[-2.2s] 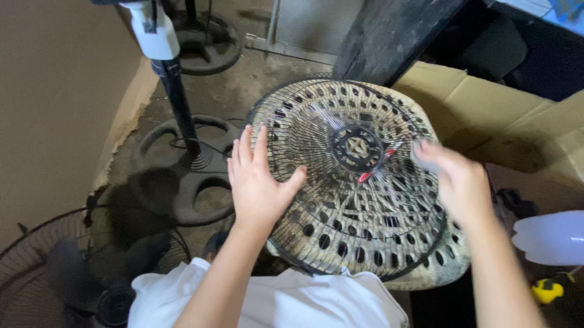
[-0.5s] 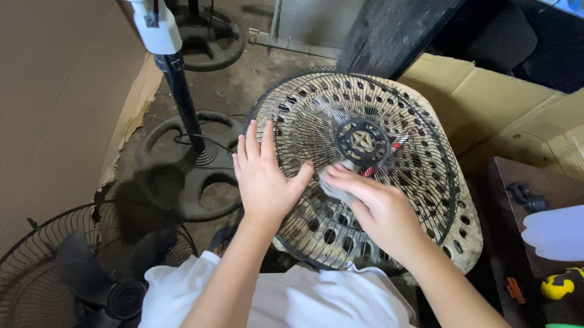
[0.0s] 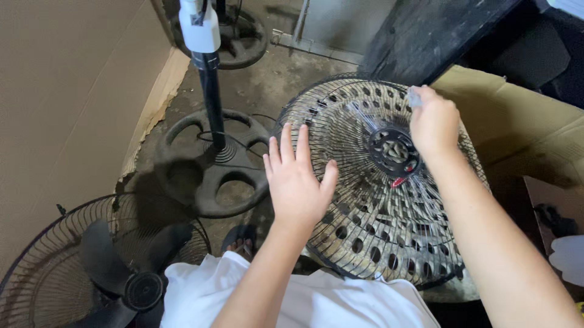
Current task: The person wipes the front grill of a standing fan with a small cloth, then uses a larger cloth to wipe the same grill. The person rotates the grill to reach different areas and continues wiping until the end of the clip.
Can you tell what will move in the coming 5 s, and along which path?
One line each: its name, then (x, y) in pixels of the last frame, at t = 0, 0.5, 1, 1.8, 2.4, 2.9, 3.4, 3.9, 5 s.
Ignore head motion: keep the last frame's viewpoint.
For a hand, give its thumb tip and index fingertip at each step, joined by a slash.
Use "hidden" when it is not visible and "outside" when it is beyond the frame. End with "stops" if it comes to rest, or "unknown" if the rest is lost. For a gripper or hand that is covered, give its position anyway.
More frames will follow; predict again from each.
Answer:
small grey cloth: (413, 97) (355, 177) (410, 98) (451, 207) (384, 206) (391, 109) (419, 124) (455, 153) (419, 109)
right hand: (416, 99)/(410, 85) (360, 190)/(342, 170) (411, 98)/(406, 92) (470, 211)/(449, 209) (423, 234)/(389, 216) (420, 111)/(388, 105) (426, 126)/(412, 124) (475, 156)/(463, 137) (425, 114)/(417, 99)

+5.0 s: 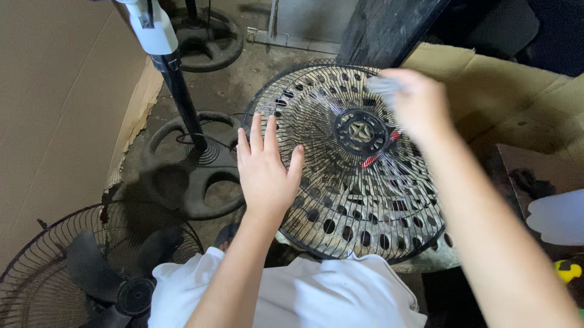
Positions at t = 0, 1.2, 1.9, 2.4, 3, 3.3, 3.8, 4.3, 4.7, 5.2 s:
small grey cloth: (383, 87) (314, 122) (434, 163) (422, 176) (439, 188) (437, 171) (464, 201) (462, 202) (413, 174) (411, 173)
left hand: (300, 148)/(269, 117) (294, 137)/(274, 117) (295, 140)/(276, 117) (305, 155)/(272, 118) (300, 156)/(264, 118) (296, 158)/(265, 119) stops
right hand: (390, 92)/(379, 78) (326, 130)/(304, 122) (458, 182)/(436, 160) (431, 200)/(411, 198) (433, 209)/(423, 197) (447, 186)/(436, 173) (462, 212)/(468, 190) (464, 211)/(461, 191) (420, 185)/(410, 173) (416, 189)/(408, 175)

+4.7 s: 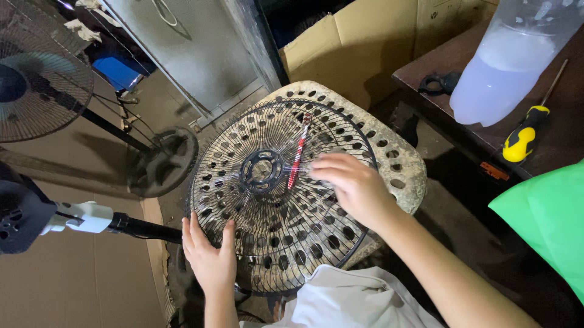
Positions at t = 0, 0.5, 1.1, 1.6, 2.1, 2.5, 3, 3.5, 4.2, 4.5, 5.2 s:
black wire front fan grill: (279, 191) (279, 192) (277, 189) (276, 189) (277, 190) (276, 190) (275, 185) (275, 183) (272, 180) (267, 178) (257, 186)
small grey cloth: (318, 173) (312, 176) (310, 173) (354, 204) (375, 225) (306, 199) (351, 223) (341, 230) (321, 236) (325, 235) (308, 244)
left hand: (232, 222)/(192, 213) (232, 221)/(191, 212) (229, 222)/(189, 213) (228, 221)/(190, 212) (227, 220)/(193, 211) (227, 221)/(192, 211) (241, 220)/(210, 204) (237, 219)/(211, 202) (235, 218)/(213, 197) (236, 214)/(213, 196) (237, 216)/(209, 199)
right hand: (331, 175)/(313, 175) (328, 183)/(309, 180) (316, 193)/(299, 195) (356, 221)/(342, 217) (379, 238)/(362, 238) (317, 213)/(298, 198) (357, 225)/(338, 221) (353, 244)/(336, 235) (338, 251)/(317, 247) (334, 238)/(316, 237) (321, 246)/(301, 248)

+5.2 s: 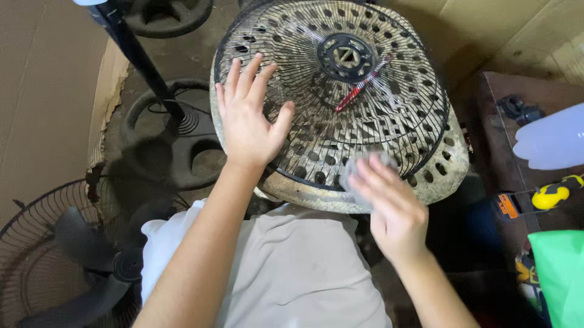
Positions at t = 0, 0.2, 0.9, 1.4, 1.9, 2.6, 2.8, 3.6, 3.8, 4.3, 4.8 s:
black wire front fan grill: (336, 86) (330, 88) (320, 85) (319, 88) (314, 89) (315, 94) (317, 92) (326, 81) (327, 80) (323, 102) (329, 92)
small grey cloth: (363, 173) (349, 130) (335, 127) (317, 152) (293, 170) (313, 126) (363, 100) (275, 140) (305, 96) (307, 72) (251, 131)
left hand: (291, 105)/(272, 65) (288, 105)/(269, 65) (284, 106)/(265, 66) (284, 106)/(263, 67) (279, 97)/(264, 69) (281, 99)/(264, 70) (351, 164)/(339, 116) (373, 171)/(367, 132) (375, 166)/(358, 129) (355, 181)/(334, 129) (353, 190)/(337, 136)
right hand: (374, 182)/(354, 173) (368, 137)/(345, 123) (355, 140)/(329, 119) (334, 150)/(308, 147) (304, 185)/(277, 176) (329, 136)/(306, 126) (366, 101)/(358, 68) (305, 133)/(277, 122) (335, 100)/(295, 91) (321, 82)/(294, 74) (273, 121)/(249, 137)

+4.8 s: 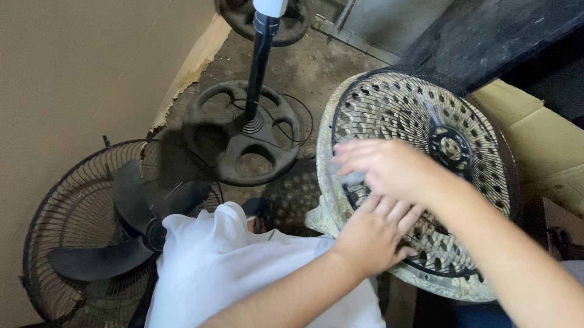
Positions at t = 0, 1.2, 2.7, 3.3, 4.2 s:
black wire front fan grill: (425, 164) (426, 163) (429, 179) (421, 170) (418, 171)
small grey cloth: (349, 168) (341, 141) (354, 155) (449, 118) (321, 140)
left hand: (414, 256)/(416, 203) (415, 248)/(422, 193) (417, 269)/(430, 213) (435, 277)/(433, 207) (416, 282)/(428, 210)
right hand: (374, 168)/(344, 172) (361, 136)/(331, 137) (371, 153)/(348, 151) (462, 112)/(448, 93) (347, 141)/(319, 140)

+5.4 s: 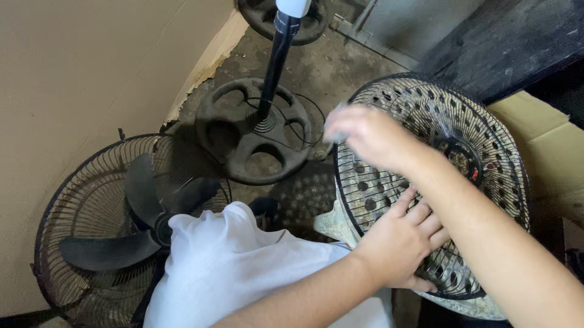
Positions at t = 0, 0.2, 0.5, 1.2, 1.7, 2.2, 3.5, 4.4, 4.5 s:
black wire front fan grill: (436, 179) (436, 180) (438, 181) (443, 183) (445, 183) (446, 186) (442, 185) (454, 193) (455, 193)
small grey cloth: (337, 128) (340, 119) (355, 95) (376, 175) (444, 107) (406, 144) (387, 162) (429, 180) (422, 180)
left hand: (424, 294)/(453, 220) (427, 292)/(455, 219) (440, 283)/(444, 213) (422, 228)/(346, 148) (420, 231)/(343, 150) (415, 227)/(343, 149) (407, 224)/(340, 147) (394, 255)/(345, 149) (394, 254)/(345, 148)
right hand: (350, 138)/(332, 139) (351, 119)/(337, 121) (350, 107)/(347, 89) (385, 186)/(365, 166) (439, 117)/(436, 90) (419, 157)/(402, 136) (386, 178)/(369, 162) (433, 192)/(424, 169) (415, 196)/(405, 173)

